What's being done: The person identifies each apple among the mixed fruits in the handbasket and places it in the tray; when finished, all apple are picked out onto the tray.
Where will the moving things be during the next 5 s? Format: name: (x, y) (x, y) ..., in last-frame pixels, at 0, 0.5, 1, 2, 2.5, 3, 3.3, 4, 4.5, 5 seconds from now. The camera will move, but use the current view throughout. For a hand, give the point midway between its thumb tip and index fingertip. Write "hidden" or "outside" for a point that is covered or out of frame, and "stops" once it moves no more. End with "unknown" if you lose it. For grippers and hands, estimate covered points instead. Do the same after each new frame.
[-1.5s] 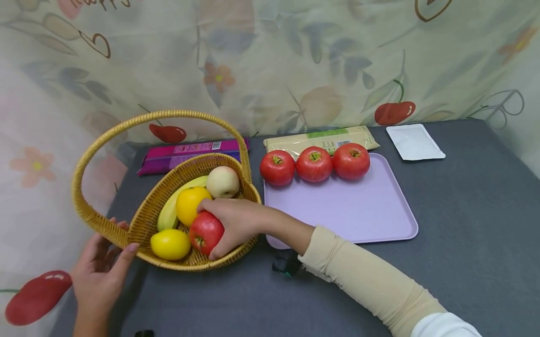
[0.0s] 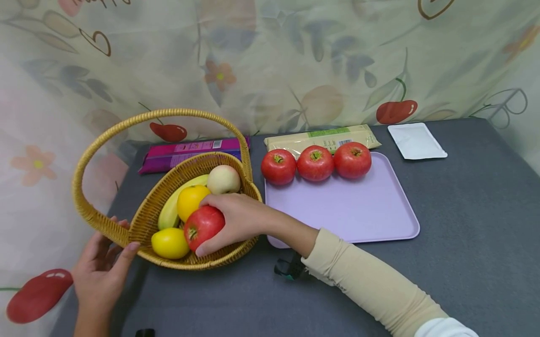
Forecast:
red apple: (204, 228) (204, 224) (206, 216) (236, 207) (265, 196) (282, 193) (284, 196) stops
right hand: (202, 226) (202, 223) (203, 214) (236, 201) (264, 192) (280, 188) (280, 192) (276, 196) (277, 196) (285, 192)

